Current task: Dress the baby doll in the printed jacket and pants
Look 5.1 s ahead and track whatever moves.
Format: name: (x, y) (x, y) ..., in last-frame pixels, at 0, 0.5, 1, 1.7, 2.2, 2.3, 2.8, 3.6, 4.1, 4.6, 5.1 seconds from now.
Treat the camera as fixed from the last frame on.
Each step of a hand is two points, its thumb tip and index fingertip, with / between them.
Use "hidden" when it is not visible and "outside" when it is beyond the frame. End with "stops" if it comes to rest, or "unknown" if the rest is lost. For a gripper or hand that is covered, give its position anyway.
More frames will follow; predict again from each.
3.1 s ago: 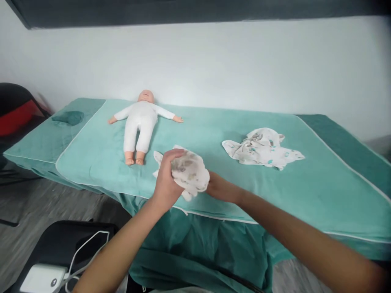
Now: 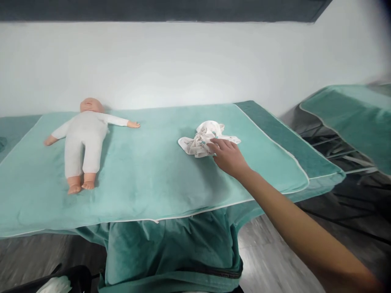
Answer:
white baby jacket with teal print: (200, 144) (201, 141) (174, 155) (170, 155) (155, 164) (156, 164) (157, 165) (161, 166) (161, 160) (162, 158) (157, 153)
white baby pants with teal print: (211, 130) (213, 140) (212, 138) (216, 148) (228, 151) (228, 153) (232, 158) stops
right hand: (214, 154)/(207, 145) (216, 132)/(211, 130) (193, 154)/(186, 143) (215, 159)/(212, 143) (234, 158)/(235, 150) (235, 164)/(235, 154) (168, 173)/(163, 171) (184, 143)/(180, 139) (198, 140)/(186, 137) (194, 132)/(187, 128) (158, 139)/(155, 140)

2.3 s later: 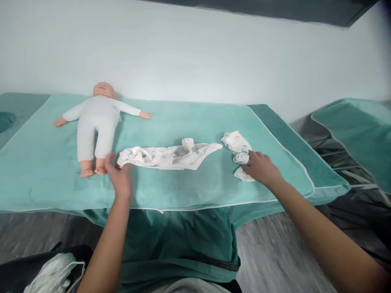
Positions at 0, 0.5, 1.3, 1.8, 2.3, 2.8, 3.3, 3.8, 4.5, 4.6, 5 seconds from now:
white baby jacket with teal print: (168, 156) (169, 157) (183, 157) (180, 152) (175, 150) (167, 146) (167, 142) (166, 144) (167, 141) stops
left hand: (129, 161)/(114, 151) (159, 172)/(169, 162) (166, 142)/(162, 141) (127, 144)/(133, 139) (131, 125)/(127, 126) (153, 134)/(157, 132) (155, 129)/(152, 119) (155, 129)/(151, 123) (144, 165)/(150, 158) (144, 164)/(149, 159) (143, 165)/(146, 162)
right hand: (245, 164)/(246, 155) (180, 166)/(174, 163) (210, 137)/(206, 132) (222, 135)/(209, 131) (212, 128)/(204, 122) (170, 131)/(166, 132) (167, 130)/(165, 118) (166, 130)/(167, 122) (185, 163)/(182, 156) (190, 160)/(187, 158) (186, 161)/(186, 159)

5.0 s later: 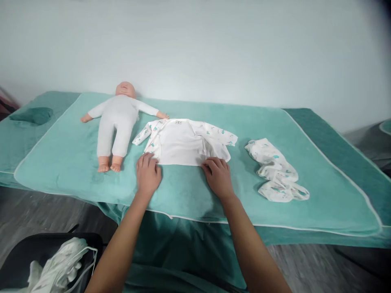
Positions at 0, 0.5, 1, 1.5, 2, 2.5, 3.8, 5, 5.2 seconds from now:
left hand: (156, 166)/(159, 163) (143, 144)/(136, 132) (140, 143)/(137, 128) (148, 144)/(150, 140) (155, 159)/(156, 156) (155, 163)/(156, 159) (146, 159)/(147, 152) (201, 168)/(196, 153) (213, 162)/(217, 148)
right hand: (202, 166)/(202, 165) (205, 166)/(203, 166) (201, 168)/(201, 164) (203, 166)/(201, 165) (205, 166)/(203, 165) (167, 132)/(173, 127) (157, 135)/(153, 126) (202, 124)/(201, 130) (204, 128)/(203, 132)

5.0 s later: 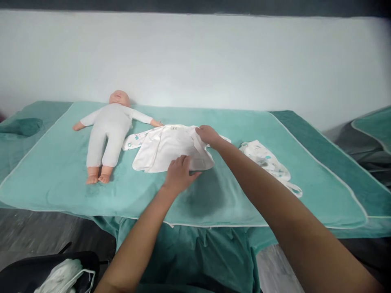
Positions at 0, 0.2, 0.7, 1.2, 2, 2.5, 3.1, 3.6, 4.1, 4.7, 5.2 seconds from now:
left hand: (199, 172)/(193, 158) (210, 167)/(213, 152) (214, 165)/(213, 159) (211, 168)/(211, 167) (206, 162)/(208, 159) (202, 160)/(205, 156) (208, 164)/(211, 164) (188, 173)/(194, 165) (179, 169)/(179, 169) (102, 142)/(94, 133) (103, 121)/(110, 125)

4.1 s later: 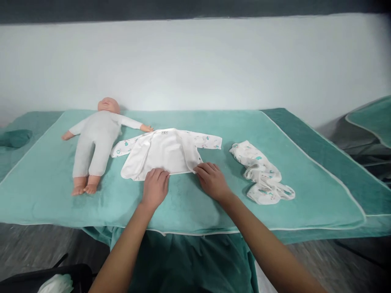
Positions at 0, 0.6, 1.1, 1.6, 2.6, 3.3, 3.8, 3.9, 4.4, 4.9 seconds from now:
baby doll with white cloth body: (100, 131) (100, 131) (105, 131) (133, 127) (175, 149) (180, 147) (181, 149) (181, 149) (171, 148) (175, 147)
white baby jacket with teal print: (164, 153) (164, 153) (164, 153) (164, 153) (164, 153) (153, 160) stops
left hand: (168, 176)/(169, 175) (89, 152)/(82, 143) (90, 130)/(99, 133) (118, 141)/(124, 131) (161, 159)/(162, 151) (136, 139)/(135, 139) (131, 140)/(128, 139) (133, 140)/(131, 139) (139, 139)/(142, 139) (143, 139)/(140, 134)
right hand: (197, 173)/(191, 172) (136, 144)/(138, 134) (108, 109)/(116, 113) (128, 97)/(136, 95) (143, 148)/(148, 144) (149, 135)/(155, 134) (152, 138)/(159, 136) (152, 139)/(159, 138) (147, 136)/(146, 134) (191, 137)/(193, 135)

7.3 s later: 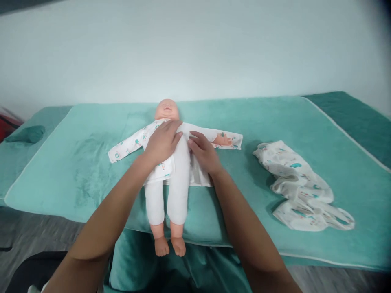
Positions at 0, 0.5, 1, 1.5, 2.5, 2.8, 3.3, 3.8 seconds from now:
baby doll with white cloth body: (168, 151) (168, 149) (159, 147) (154, 146) (162, 149) stops
white baby jacket with teal print: (165, 159) (176, 146) (187, 159) (190, 158) (175, 145) (168, 146) (163, 147) (163, 148)
left hand: (180, 133)/(183, 124) (203, 136)/(208, 132) (186, 128)/(192, 125) (179, 131)/(183, 130) (165, 118)/(168, 118) (154, 125)/(159, 125) (153, 124)/(156, 124) (161, 131)/(156, 131)
right hand: (189, 140)/(189, 134) (228, 137)/(229, 133) (199, 142)/(203, 143) (214, 133)/(219, 132) (187, 161)/(183, 147) (171, 164)/(172, 161) (165, 172)/(168, 173) (165, 177)/(166, 179)

